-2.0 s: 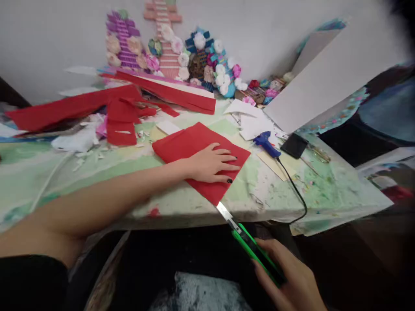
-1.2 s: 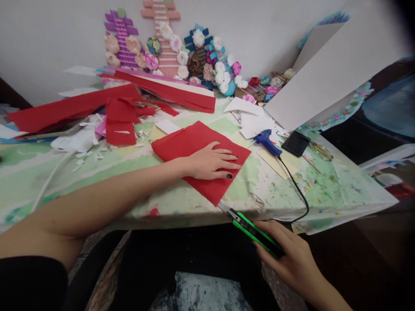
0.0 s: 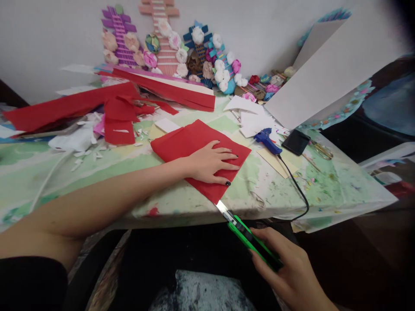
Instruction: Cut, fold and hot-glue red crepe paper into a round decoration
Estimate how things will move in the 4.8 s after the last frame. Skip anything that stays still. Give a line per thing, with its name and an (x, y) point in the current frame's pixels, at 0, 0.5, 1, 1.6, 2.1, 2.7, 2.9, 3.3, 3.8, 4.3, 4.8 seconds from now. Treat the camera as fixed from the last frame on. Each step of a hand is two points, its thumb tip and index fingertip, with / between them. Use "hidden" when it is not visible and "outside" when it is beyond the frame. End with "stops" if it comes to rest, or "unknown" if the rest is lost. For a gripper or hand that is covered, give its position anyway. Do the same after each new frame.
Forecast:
green utility knife: (249, 238) (245, 245) (246, 247) (250, 245) (246, 245) (249, 243) (246, 237) (252, 241) (254, 241) (251, 243) (250, 241)
left hand: (230, 184)/(241, 170) (229, 187)/(241, 170) (229, 186)/(241, 170) (231, 182)/(240, 169) (231, 182)/(240, 169) (231, 176)/(240, 169) (232, 179)/(240, 169) (226, 171)/(241, 175) (221, 182)/(225, 196) (218, 182)/(223, 194) (221, 182)/(224, 192)
right hand: (257, 251)/(250, 238) (252, 258)/(247, 247) (254, 260)/(248, 249) (258, 260)/(253, 249) (254, 259)/(249, 251) (256, 255)/(251, 243) (253, 250)/(248, 238) (260, 254)/(255, 240) (262, 252)/(257, 239) (260, 255)/(253, 242) (259, 254)/(252, 240)

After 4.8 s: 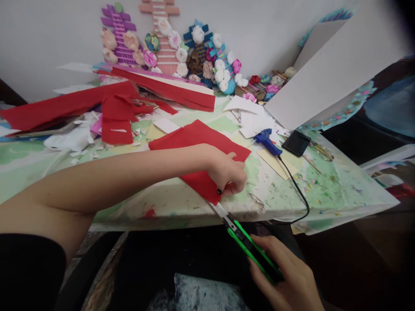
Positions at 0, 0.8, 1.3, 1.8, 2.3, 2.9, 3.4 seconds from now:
green utility knife: (248, 245) (246, 238) (251, 237) (250, 233) (249, 236) (248, 245) (245, 244)
left hand: (220, 184)/(222, 194) (231, 180)/(232, 187) (227, 188)/(230, 196) (227, 184)/(228, 189) stops
right hand: (258, 259)/(251, 243) (255, 251)/(249, 235) (260, 251)/(254, 236) (259, 245)/(252, 230) (258, 248)/(252, 233) (260, 258)/(253, 242) (257, 258)/(249, 244)

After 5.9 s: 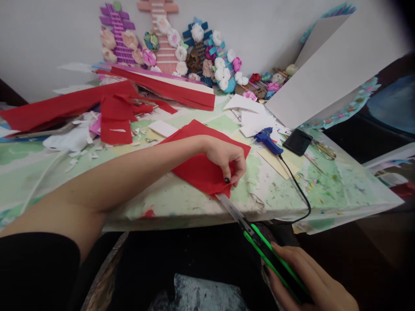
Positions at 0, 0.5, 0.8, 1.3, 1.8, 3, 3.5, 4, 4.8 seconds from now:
green utility knife: hidden (248, 234) (247, 230) (245, 237) (243, 238) (239, 244) hidden hidden (313, 183)
left hand: (230, 183)/(231, 184) (230, 184)/(231, 187) (230, 185)/(231, 188) (229, 185)/(231, 187) (231, 185)/(232, 188) (231, 187)/(231, 189) (229, 176)/(228, 179) (221, 170)/(224, 168) (221, 186)/(217, 191)

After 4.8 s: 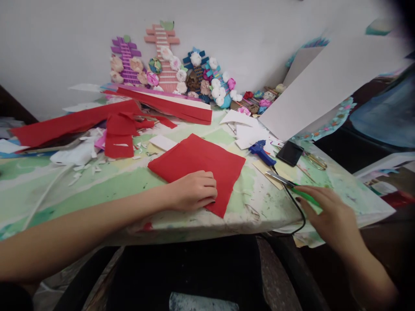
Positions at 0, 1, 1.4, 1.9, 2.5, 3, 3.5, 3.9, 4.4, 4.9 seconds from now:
left hand: (216, 197)/(213, 202) (201, 202)/(211, 194) (205, 196)/(208, 200) (205, 195)/(208, 198) (205, 186)/(204, 186) (202, 181)/(196, 185) (202, 183)/(199, 185) (203, 189)/(199, 191) (203, 186)/(197, 186) (202, 183)/(198, 178)
right hand: (299, 199)/(293, 191) (225, 201)/(220, 201) (222, 209)/(216, 206) (225, 202)/(217, 204) (217, 176)/(214, 177) (224, 182)/(217, 178) (221, 206)/(214, 201) (225, 200)/(217, 200) (225, 194)/(217, 196) (219, 181)/(217, 185)

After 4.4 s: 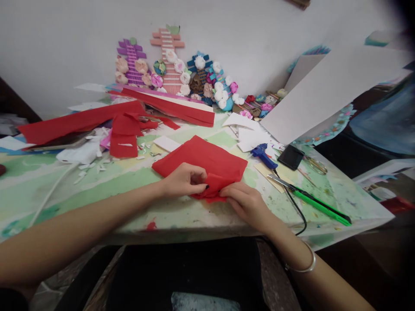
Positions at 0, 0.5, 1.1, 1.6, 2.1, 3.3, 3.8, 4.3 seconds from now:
green utility knife: (313, 201) (313, 201) (313, 201) (313, 201) (313, 201) hidden hidden (245, 232)
folded red crepe paper sheet: (203, 167) (202, 165) (202, 163) (201, 154) (202, 155) (201, 158) stops
left hand: (207, 188)/(202, 187) (207, 184)/(203, 179) (207, 193)/(205, 189) (184, 173)/(191, 162) (187, 173)/(195, 168) (187, 167)/(189, 166) (187, 168)/(186, 167) (186, 170)/(185, 170)
right hand: (229, 196)/(221, 198) (223, 182)/(221, 186) (222, 178)/(221, 182) (217, 172)/(216, 172) (241, 175)/(236, 170) unknown

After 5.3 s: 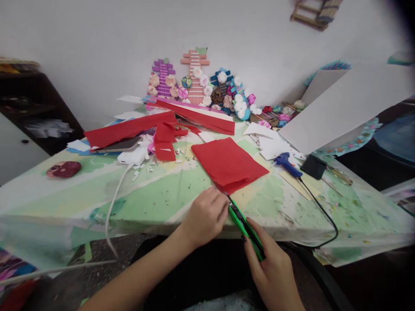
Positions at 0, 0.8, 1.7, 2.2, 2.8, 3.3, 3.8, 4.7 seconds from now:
green utility knife: (243, 225) (241, 226) (238, 228) (235, 227) (258, 243) (281, 273) (281, 273) (287, 261)
folded red crepe paper sheet: (229, 164) (228, 165) (229, 166) (229, 166) (222, 153) (209, 107) (220, 134) (225, 140)
left hand: (228, 206)/(231, 208) (223, 198)/(223, 201) (200, 166)/(199, 171) (211, 168)/(208, 172) (214, 151)/(215, 153) (222, 132)/(215, 143) (229, 145)/(221, 154) (245, 156)/(246, 156)
right hand: (250, 241)/(246, 221) (246, 242)/(243, 221) (244, 245)/(240, 224) (238, 240)/(236, 225) (261, 262)/(256, 234) (282, 285)/(260, 251) (278, 279)/(258, 255) (283, 268)/(266, 247)

